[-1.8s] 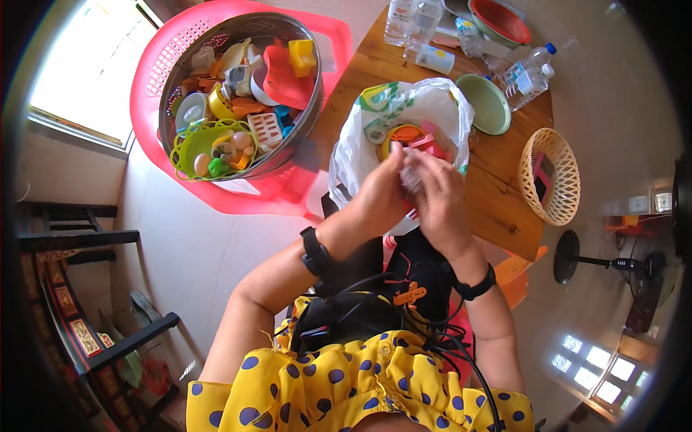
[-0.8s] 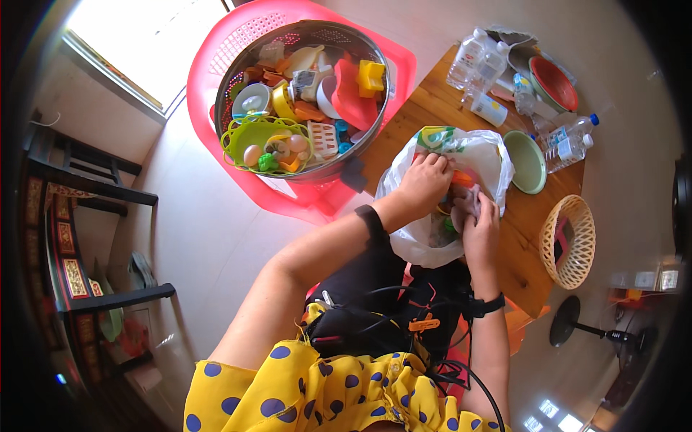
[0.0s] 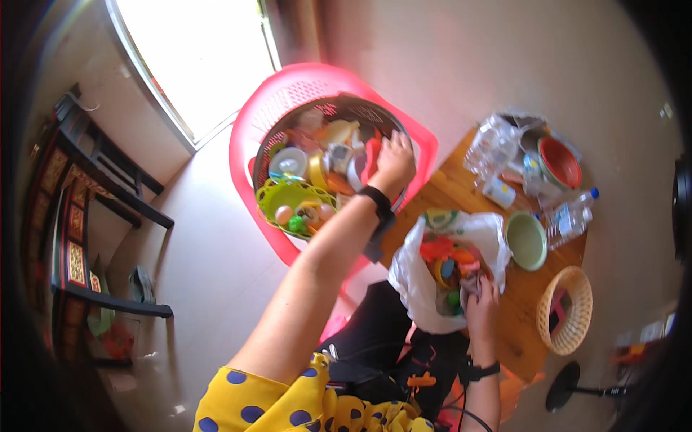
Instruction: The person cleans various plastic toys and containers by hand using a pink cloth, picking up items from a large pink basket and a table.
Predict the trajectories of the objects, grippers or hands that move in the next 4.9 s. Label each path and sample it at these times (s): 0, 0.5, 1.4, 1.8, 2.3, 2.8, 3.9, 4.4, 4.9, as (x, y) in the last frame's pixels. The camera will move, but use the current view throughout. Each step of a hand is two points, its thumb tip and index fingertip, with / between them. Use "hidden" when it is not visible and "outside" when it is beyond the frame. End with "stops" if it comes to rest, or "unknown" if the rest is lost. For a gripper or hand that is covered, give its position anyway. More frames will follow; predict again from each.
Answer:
pink cloth: (471, 284) (471, 289) (519, 299) (475, 295) (462, 301) (475, 298) (470, 304) (472, 306) (471, 322)
yellow star toy: hidden hidden (471, 287) (453, 305) (445, 313) (445, 316) (450, 315) (459, 283) (463, 278)
left hand: (403, 158)/(400, 136) (396, 162)/(395, 152) (462, 254)/(488, 258) (458, 257)/(484, 273) (455, 265)/(474, 280) (461, 274)/(473, 294) (461, 277)/(474, 296) (448, 254)/(476, 269) (453, 258)/(467, 273)
right hand: (475, 294)/(481, 275) (476, 297)/(481, 277) (517, 307)/(540, 287) (480, 308)/(478, 286) (473, 311)/(467, 290) (465, 307)/(474, 299) (450, 317)/(467, 299) (464, 306)/(475, 297) (480, 308)/(484, 306)

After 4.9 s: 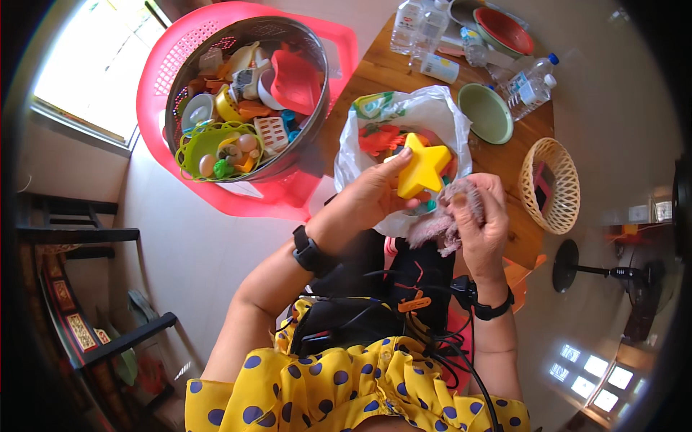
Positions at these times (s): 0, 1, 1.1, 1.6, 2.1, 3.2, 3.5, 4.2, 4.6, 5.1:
pink cloth: (447, 216) (471, 188) (423, 194) (455, 154) (434, 156) (473, 167) (482, 160) (456, 164) (460, 161) (448, 170)
yellow star toy: (423, 166) (427, 178) (416, 177) (436, 145) hidden (455, 143) stops
red toy stove with blue burners: (295, 82) (295, 82) (295, 82) (295, 82) (295, 82) (278, 82) (347, 85) (434, 190) stops
left hand: (403, 146)/(428, 160) (416, 172)/(432, 177) (417, 179)/(436, 186) (432, 163)/(435, 167) (405, 152)/(407, 149) (241, 86)/(227, 73) (299, 89)/(300, 80) (407, 169)/(411, 162) stops
right hand: (452, 197)/(457, 194) (471, 184)/(478, 163) (423, 199)/(435, 162) (448, 159)/(457, 141) (443, 161)/(436, 137) (479, 158)/(473, 146) (487, 154)/(487, 134) (457, 170)/(467, 154) (462, 161)/(469, 160) (475, 166)/(476, 163)

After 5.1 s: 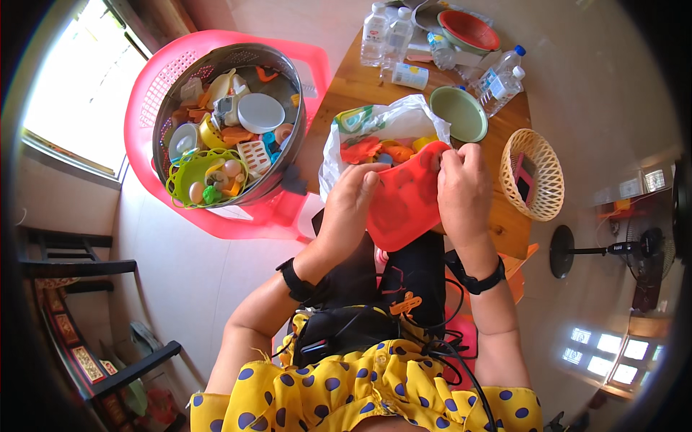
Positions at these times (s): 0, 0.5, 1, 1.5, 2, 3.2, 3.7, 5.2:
pink cloth: (419, 173) (407, 183) (391, 200) (437, 183) (482, 166) (429, 158) (413, 169) (369, 204)
red toy stove with blue burners: (407, 198) (410, 195) (403, 187) (418, 198) (404, 191) (400, 193) (389, 185) (388, 168)
left hand: (376, 173)/(385, 170) (371, 165)/(388, 163) (354, 147)/(374, 148) (373, 166)/(393, 159) (358, 155)/(382, 155) (364, 151)/(391, 148) (348, 141)/(376, 135) (340, 145)/(365, 143)
right hand: (447, 165)/(447, 162) (414, 181)/(415, 169) (381, 253)/(382, 229) (477, 192)/(453, 171) (496, 159)/(484, 151) (433, 181)/(431, 162) (419, 191)/(411, 167) (378, 231)/(362, 213)

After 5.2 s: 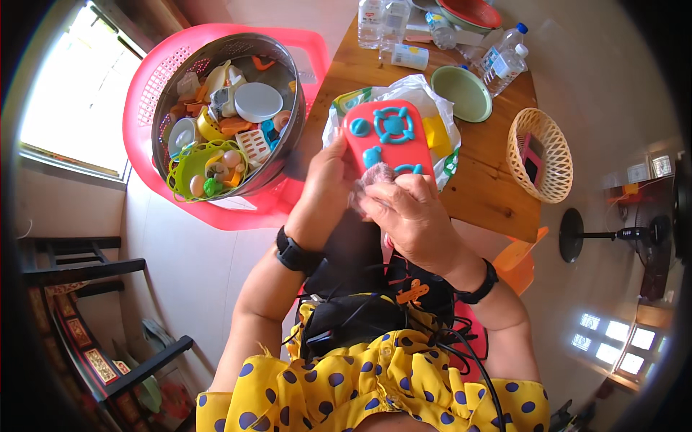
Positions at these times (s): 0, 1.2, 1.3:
pink cloth: (371, 188) (492, 112) (486, 110)
red toy stove with blue burners: (390, 151) (413, 103) (415, 110)
left hand: (340, 129)/(366, 127) (392, 110)/(388, 108) (401, 121)/(395, 116)
right hand: (381, 216)/(363, 198) (500, 103)/(489, 103) (499, 98)/(489, 98)

